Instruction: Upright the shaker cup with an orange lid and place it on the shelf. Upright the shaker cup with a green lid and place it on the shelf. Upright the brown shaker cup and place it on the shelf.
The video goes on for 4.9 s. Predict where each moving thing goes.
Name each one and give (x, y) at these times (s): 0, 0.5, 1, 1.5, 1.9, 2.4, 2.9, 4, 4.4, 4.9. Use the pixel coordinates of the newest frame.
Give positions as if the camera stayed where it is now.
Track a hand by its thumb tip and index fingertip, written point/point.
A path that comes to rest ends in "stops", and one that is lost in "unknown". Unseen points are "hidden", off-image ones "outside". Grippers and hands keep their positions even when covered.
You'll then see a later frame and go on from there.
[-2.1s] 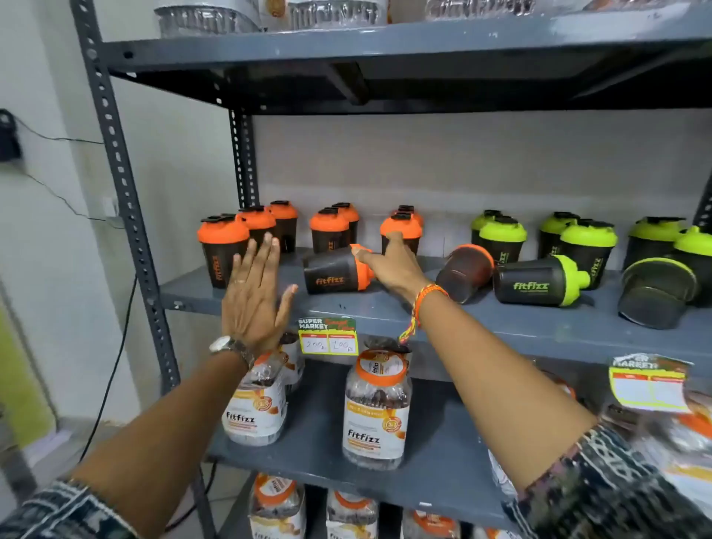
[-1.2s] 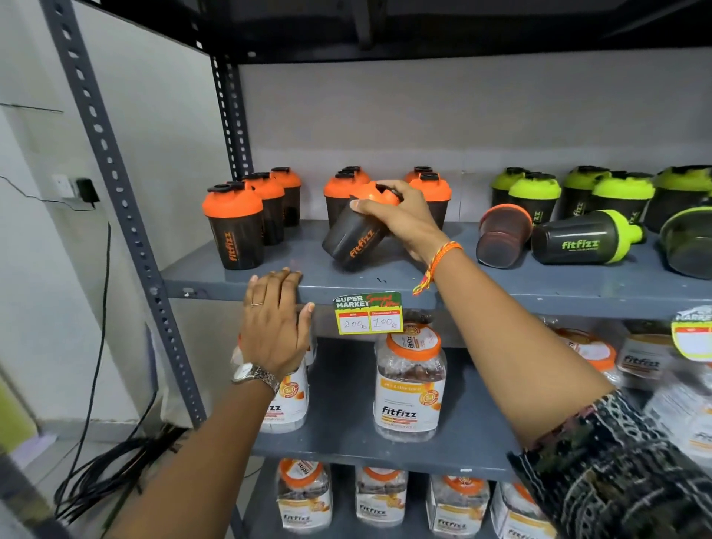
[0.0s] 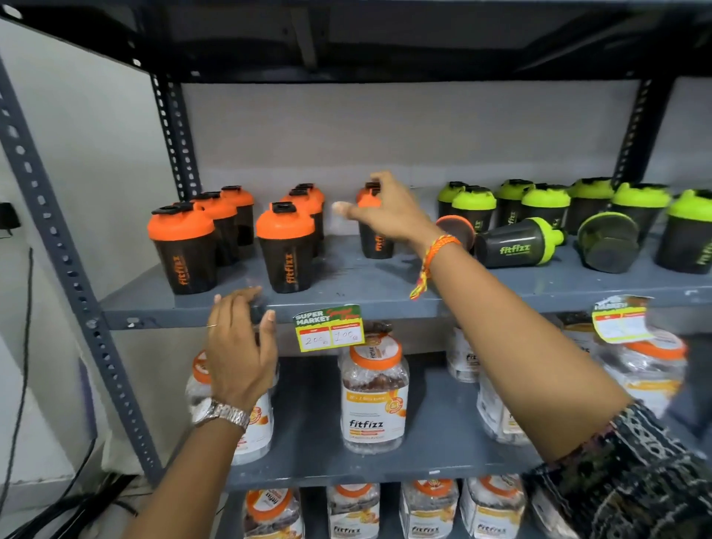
brown shaker cup with orange lid: (456, 232) (456, 232) (456, 232) (456, 232) (456, 232) (456, 232) (461, 242) (398, 232) (389, 238) (386, 245)
left hand: (265, 311)/(260, 294) (449, 309)/(428, 285) (447, 319)/(424, 293) (445, 316)/(421, 292) (445, 316)/(423, 291) (456, 310)/(431, 294) (472, 227)/(439, 237) (422, 259)/(370, 251) (420, 267)/(364, 252) (486, 293)/(444, 278)
right hand: (336, 205)/(372, 181) (502, 212)/(535, 205) (533, 216)/(570, 225) (526, 209)/(550, 205) (512, 222)/(531, 189) (506, 239)/(530, 192) (538, 284)/(544, 269) (537, 294)/(533, 283) (536, 294)/(532, 283) (567, 272)/(563, 260)

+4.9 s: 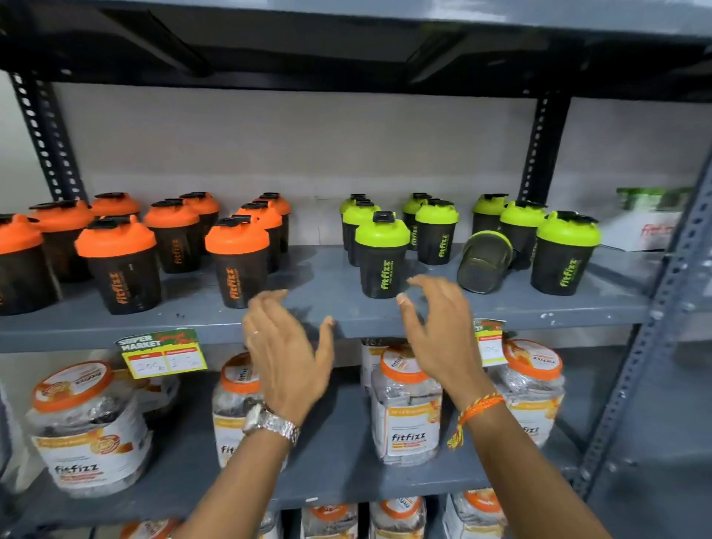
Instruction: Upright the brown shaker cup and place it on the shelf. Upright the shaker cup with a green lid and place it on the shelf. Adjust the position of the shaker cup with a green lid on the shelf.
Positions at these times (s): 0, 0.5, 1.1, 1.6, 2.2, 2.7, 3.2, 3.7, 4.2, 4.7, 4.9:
black shaker cup with green lid: (484, 262) (483, 259) (473, 259) (474, 255) (466, 257) stops
left hand: (325, 317)/(284, 300) (355, 335)/(334, 312) (352, 338)/(333, 312) (364, 324)/(341, 309) (397, 295)/(372, 255) (392, 294)/(367, 260) (391, 296)/(369, 263) (392, 306)/(343, 278) (394, 334)/(360, 309) (394, 334)/(359, 309) (391, 334)/(366, 309)
right hand: (405, 295)/(411, 282) (458, 239)/(509, 242) (471, 247)/(471, 255) (471, 287)/(466, 252) (462, 298)/(464, 256) (471, 295)/(469, 264) (469, 295)/(469, 266) (493, 299)/(505, 258) (531, 285)/(595, 270) (539, 287)/(587, 273) (540, 282)/(627, 259)

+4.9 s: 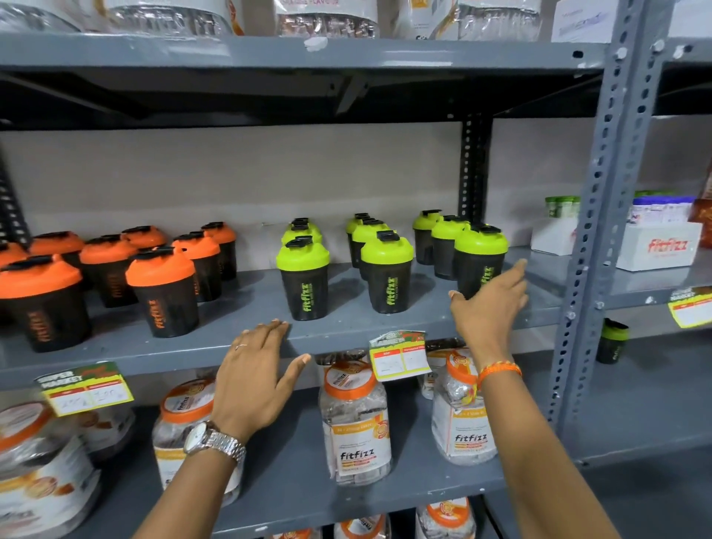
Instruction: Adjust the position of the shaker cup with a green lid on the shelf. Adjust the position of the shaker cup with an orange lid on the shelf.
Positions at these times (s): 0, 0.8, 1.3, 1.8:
black shaker cup with orange lid: (44, 303) (55, 302) (61, 300) (62, 301)
left hand: (302, 353)/(286, 330) (62, 348)/(32, 312) (60, 343)/(54, 309) (60, 342)/(56, 308)
right hand: (450, 292)/(522, 265) (160, 337)/(194, 293) (161, 334)/(187, 298) (161, 333)/(186, 300)

